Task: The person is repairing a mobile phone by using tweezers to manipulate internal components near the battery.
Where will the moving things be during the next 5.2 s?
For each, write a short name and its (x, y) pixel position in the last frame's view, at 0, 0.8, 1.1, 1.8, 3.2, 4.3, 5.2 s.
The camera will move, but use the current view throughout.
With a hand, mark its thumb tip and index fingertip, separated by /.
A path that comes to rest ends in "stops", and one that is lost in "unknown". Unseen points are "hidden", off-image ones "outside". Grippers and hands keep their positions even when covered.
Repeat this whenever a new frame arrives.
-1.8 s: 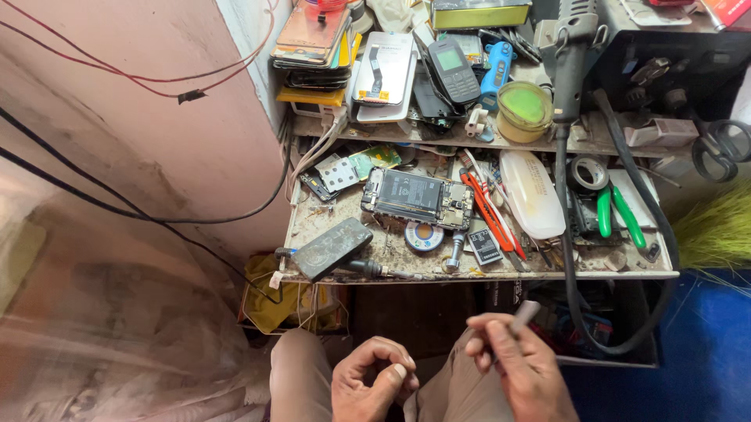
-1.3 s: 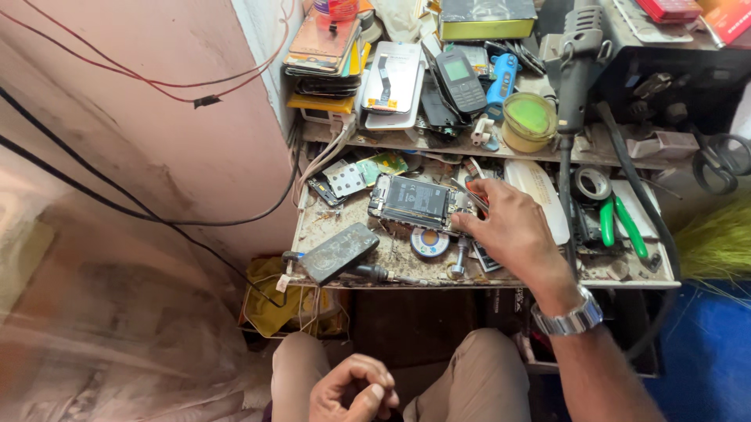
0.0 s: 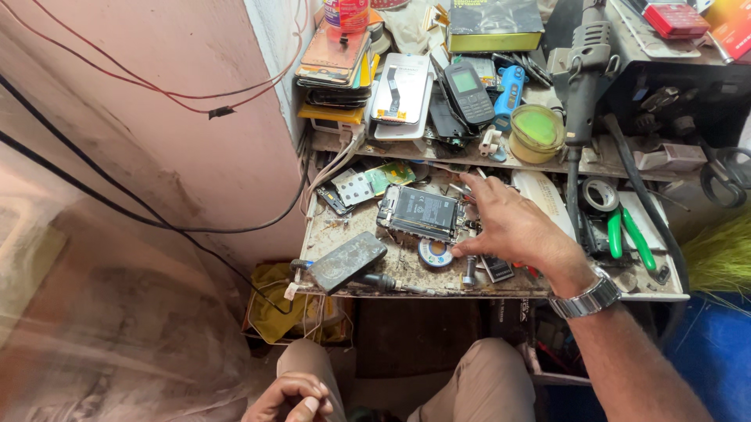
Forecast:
opened smartphone with exposed battery: (429, 215) (440, 213) (466, 202) (443, 377) (413, 397) (407, 400) (401, 405)
metal tweezers: (472, 193) (491, 188) (535, 179) (501, 355) (515, 401) (478, 398) (492, 385)
left hand: (312, 394)/(314, 395) (328, 393)/(330, 396) (329, 395)/(332, 397) (389, 420)/(390, 412) (413, 407)/(418, 402) (413, 418)/(416, 408) outside/(404, 412)
right hand: (456, 256)/(464, 176) (465, 230)/(473, 204) (500, 218)/(495, 199) (469, 390)/(471, 373) (532, 371)/(496, 387) (463, 403)/(470, 387) (484, 386)/(482, 378)

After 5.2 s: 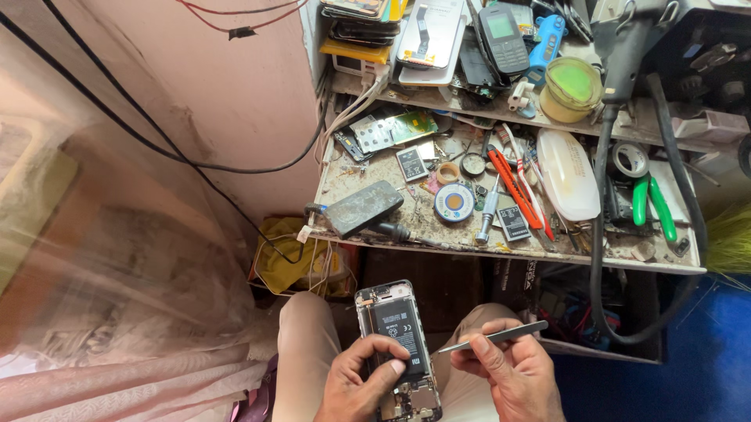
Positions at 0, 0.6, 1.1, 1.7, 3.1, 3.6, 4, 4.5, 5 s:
opened smartphone with exposed battery: (398, 353) (395, 360) (395, 360) (395, 359) (404, 329) (415, 304) (414, 295) stops
metal tweezers: (490, 339) (487, 338) (485, 339) (485, 342) (542, 317) (493, 299) (478, 291) (480, 283) (480, 279)
left hand: (397, 368)/(401, 358) (394, 366)/(397, 345) (393, 366)/(398, 348) (393, 367)/(398, 349) (403, 334)/(402, 325) (416, 304)/(415, 296) (417, 293)/(417, 285) stops
right hand: (483, 339)/(481, 332) (475, 341)/(472, 332) (472, 343)/(469, 334) (470, 345)/(469, 334) (530, 313)/(519, 308) (474, 309)/(467, 305) (450, 301)/(448, 292) (454, 294)/(450, 288) (459, 290)/(451, 283)

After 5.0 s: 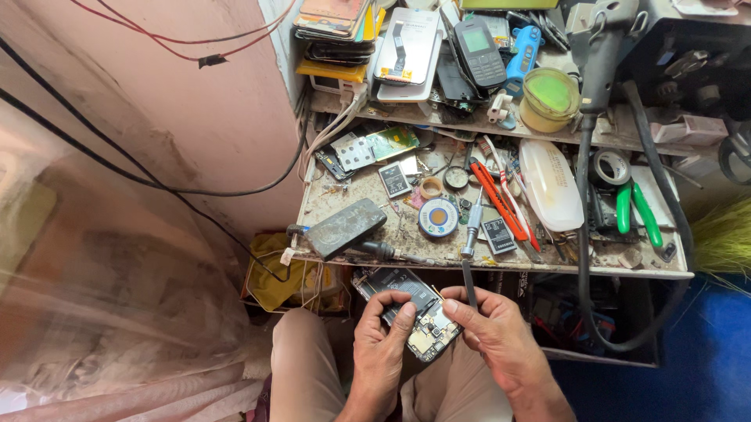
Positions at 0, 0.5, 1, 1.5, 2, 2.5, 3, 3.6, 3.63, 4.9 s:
opened smartphone with exposed battery: (410, 313) (410, 312) (409, 307) (408, 308) (403, 321) (412, 317) (432, 302) stops
metal tweezers: (471, 293) (470, 294) (471, 288) (470, 291) (476, 306) (488, 280) (499, 262) (499, 266) (499, 266) (556, 264)
left hand: (410, 308)/(409, 298) (410, 309)/(409, 299) (413, 307)/(413, 299) (410, 312)/(408, 298) (416, 335)/(406, 313) (368, 320)/(339, 286) (396, 311)/(384, 290) (397, 305)/(384, 284) stops
right hand: (449, 306)/(442, 298) (450, 305)/(443, 301) (452, 294)/(445, 294) (450, 300)/(444, 299) (456, 317)/(447, 305) (465, 291)/(462, 285) (474, 271)/(484, 272) (472, 274)/(504, 270) (472, 274)/(504, 270) (566, 240)/(523, 252)

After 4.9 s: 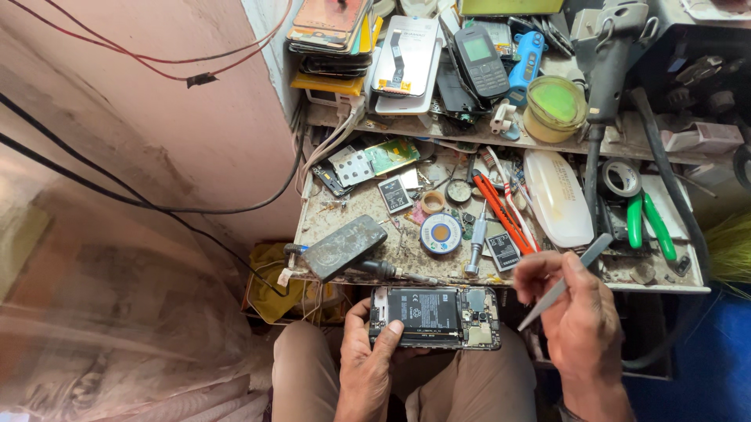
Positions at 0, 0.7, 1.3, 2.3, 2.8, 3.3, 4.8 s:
metal tweezers: (566, 281) (515, 279) (509, 281) stops
right hand: (576, 256)/(530, 268) (489, 287)/(485, 275) (482, 292)/(478, 277) stops

